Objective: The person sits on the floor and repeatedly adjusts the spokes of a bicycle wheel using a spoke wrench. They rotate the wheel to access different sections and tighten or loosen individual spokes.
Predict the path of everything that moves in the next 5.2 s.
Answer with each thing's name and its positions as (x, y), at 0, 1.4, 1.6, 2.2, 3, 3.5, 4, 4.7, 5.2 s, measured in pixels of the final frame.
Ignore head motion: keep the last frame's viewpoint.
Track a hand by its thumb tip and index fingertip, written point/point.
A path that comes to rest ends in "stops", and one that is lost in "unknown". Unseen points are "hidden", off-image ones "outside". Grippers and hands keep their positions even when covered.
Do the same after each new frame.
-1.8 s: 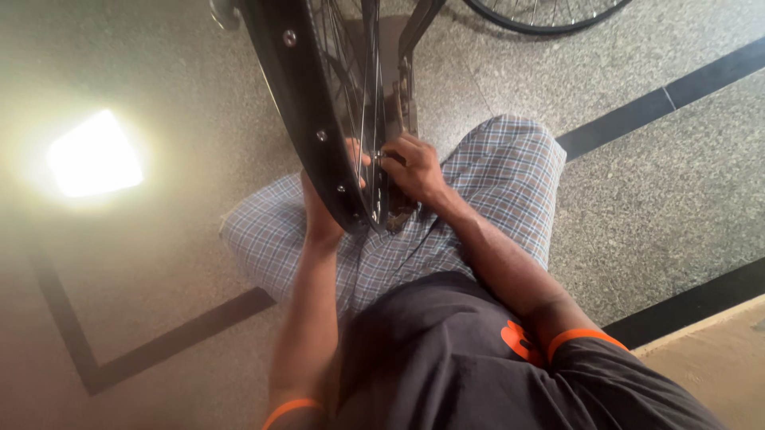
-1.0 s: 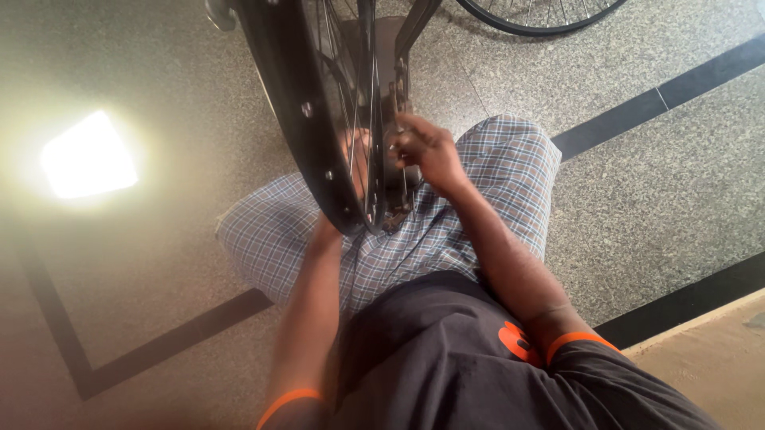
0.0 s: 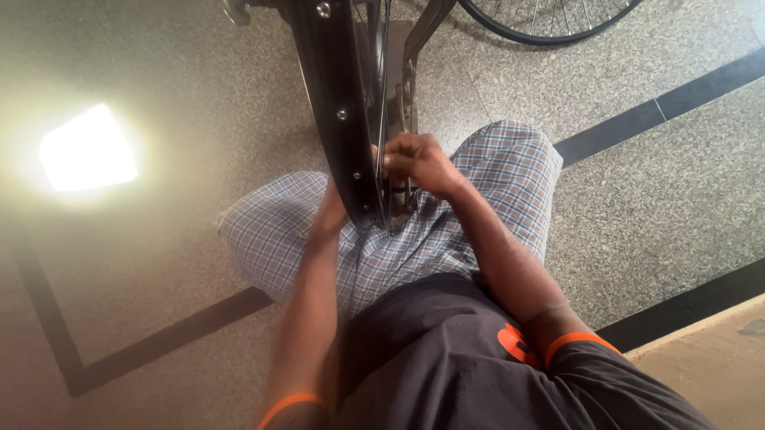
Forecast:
small metal spoke wrench: (387, 158) (389, 164) (400, 147) (388, 162) (390, 162) (389, 157) (393, 158) (391, 157) (394, 142)
left hand: (374, 157)/(377, 158) (376, 162)/(381, 159) (377, 163)/(379, 156) (392, 128)/(366, 101) (392, 131)/(390, 133) (391, 129)/(393, 135) (392, 127)/(385, 118) (389, 136)/(393, 132) (392, 148)/(395, 147)
right hand: (387, 160)/(386, 162) (391, 164)/(385, 155) (406, 147)/(398, 132) (391, 163)/(389, 159) (386, 161)/(389, 160) (385, 155)/(393, 157) (397, 158)/(390, 153) (389, 157)/(387, 156) (395, 142)/(390, 133)

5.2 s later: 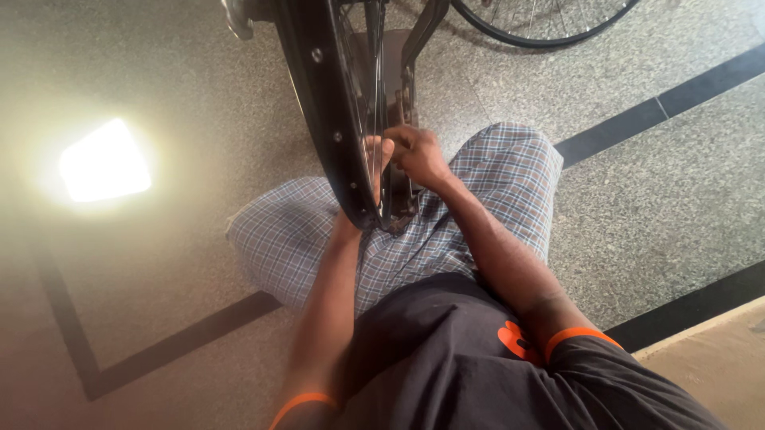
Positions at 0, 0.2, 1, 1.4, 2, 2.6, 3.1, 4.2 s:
small metal spoke wrench: (391, 146) (386, 145) (387, 144) (389, 142) (389, 184) (386, 183) (421, 146) (383, 146)
left hand: (388, 152)/(391, 150) (383, 163)/(384, 147) (387, 156)/(374, 145) (390, 155)/(378, 148) (389, 169)/(382, 139) (377, 151)/(374, 131) (380, 148)/(381, 130) (379, 152)/(380, 143)
right hand: (391, 146)/(387, 137) (387, 150)/(384, 143) (377, 146)/(389, 148) (375, 144)/(391, 144) (396, 188)/(378, 177) (387, 189)/(379, 166) (424, 146)/(417, 127) (384, 149)/(376, 138)

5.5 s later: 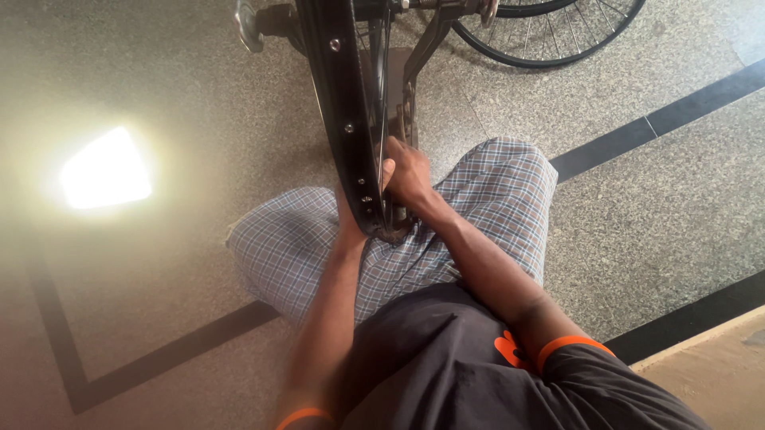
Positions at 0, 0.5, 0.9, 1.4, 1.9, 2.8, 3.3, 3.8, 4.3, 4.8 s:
black bicycle wheel: (348, 113) (345, 106) (348, 97) (351, 81) (366, 55) (343, 128) (340, 135) (334, 137) stops
small metal spoke wrench: hidden (392, 179) (394, 177) (395, 167) (426, 157) stops
left hand: (390, 165)/(382, 175) (390, 166)/(380, 161) (389, 163)/(386, 173) (289, 100)/outside (324, 126)/outside (370, 162)/(372, 151) (382, 173)/(382, 156) (378, 163)/(376, 148) stops
right hand: (378, 158)/(387, 155) (389, 183)/(376, 172) (390, 182)/(384, 160) (393, 177)/(390, 158) (430, 154)/(428, 143) (430, 150)/(428, 146) (429, 149)/(427, 145) (436, 148)/(434, 141) (431, 157)/(429, 152) (432, 152)/(427, 145)

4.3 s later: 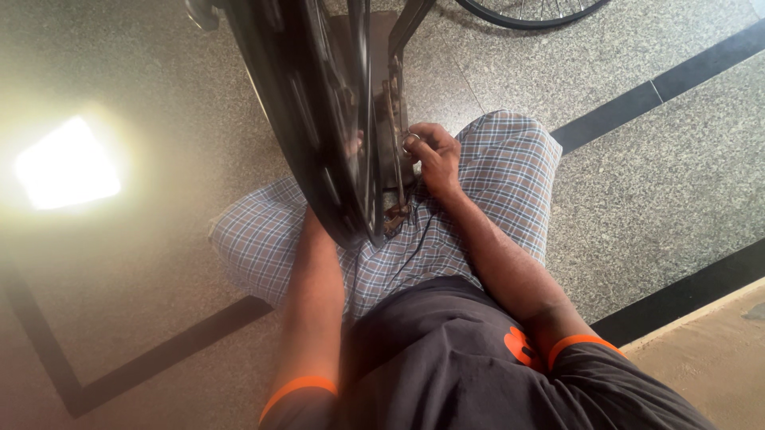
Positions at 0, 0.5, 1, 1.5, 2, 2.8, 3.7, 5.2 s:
small metal spoke wrench: (410, 141) (410, 137) (370, 25) (390, 113) (399, 159) (394, 178) (395, 184) (396, 185)
right hand: (412, 137)/(410, 131) (413, 131)/(408, 124) (382, 29)/outside (401, 136)/(386, 131) (400, 154)/(394, 145) (383, 180)/(379, 164) stops

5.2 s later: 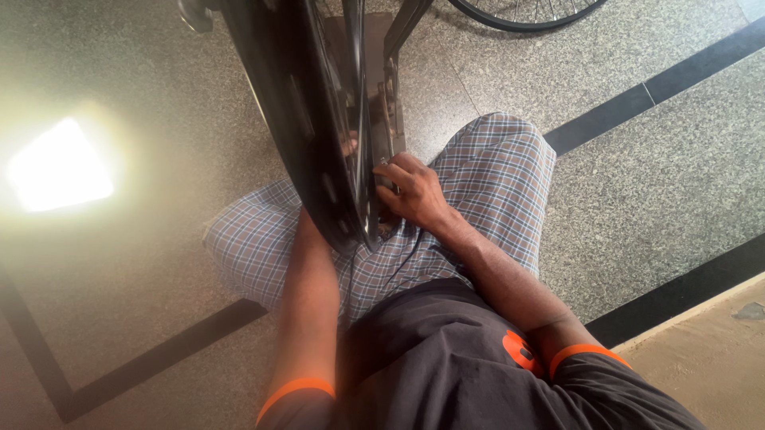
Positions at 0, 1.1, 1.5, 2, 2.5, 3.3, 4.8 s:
black bicycle wheel: (307, 122) (313, 126) (313, 121) (323, 114) (339, 94) (310, 83) outside
small metal spoke wrench: (392, 186) (381, 224) (411, 155) (369, 174) hidden hidden (275, 48)
left hand: (347, 137)/(348, 131) (351, 135)/(352, 129) (351, 151)/(350, 143) (359, 179)/(358, 172) (372, 171)/(366, 167) (328, 225)/(341, 220) (199, 46)/(237, 77)
right hand: (380, 185)/(377, 167) (372, 254)/(375, 233) (405, 158)/(398, 151) (369, 166)/(358, 164) (374, 171)/(365, 170) (349, 217)/(338, 200) (281, 82)/(234, 50)

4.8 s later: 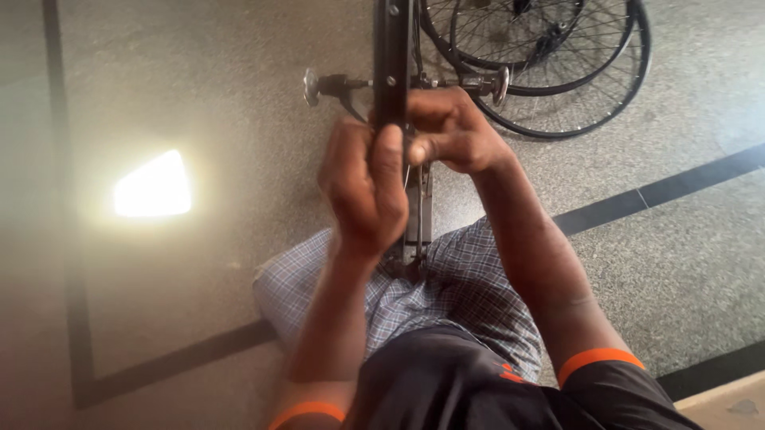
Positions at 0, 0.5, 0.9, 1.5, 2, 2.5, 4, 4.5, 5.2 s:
black bicycle wheel: (394, 107) (384, 116) (384, 106) (378, 103) (398, 138) (404, 112) (417, 134) (410, 147) (429, 144)
small metal spoke wrench: (410, 139) (404, 144) (399, 149) (396, 147) (406, 148) (410, 151) (424, 99) (423, 97) (430, 103)
left hand: (386, 135)/(389, 151) (380, 146)/(383, 164) (373, 136)/(369, 168) (373, 135)/(366, 165) (380, 127)/(373, 156) (395, 134)/(387, 116) (409, 76)/(419, 87) (402, 77)/(417, 70) (424, 79)/(432, 75)
right hand: (413, 156)/(384, 137) (409, 168)/(376, 143) (403, 168)/(369, 141) (407, 164)/(364, 133) (419, 160)/(383, 135) (418, 171)/(382, 133) (396, 97)/(416, 102) (399, 88)/(420, 100) (410, 84)/(429, 97)

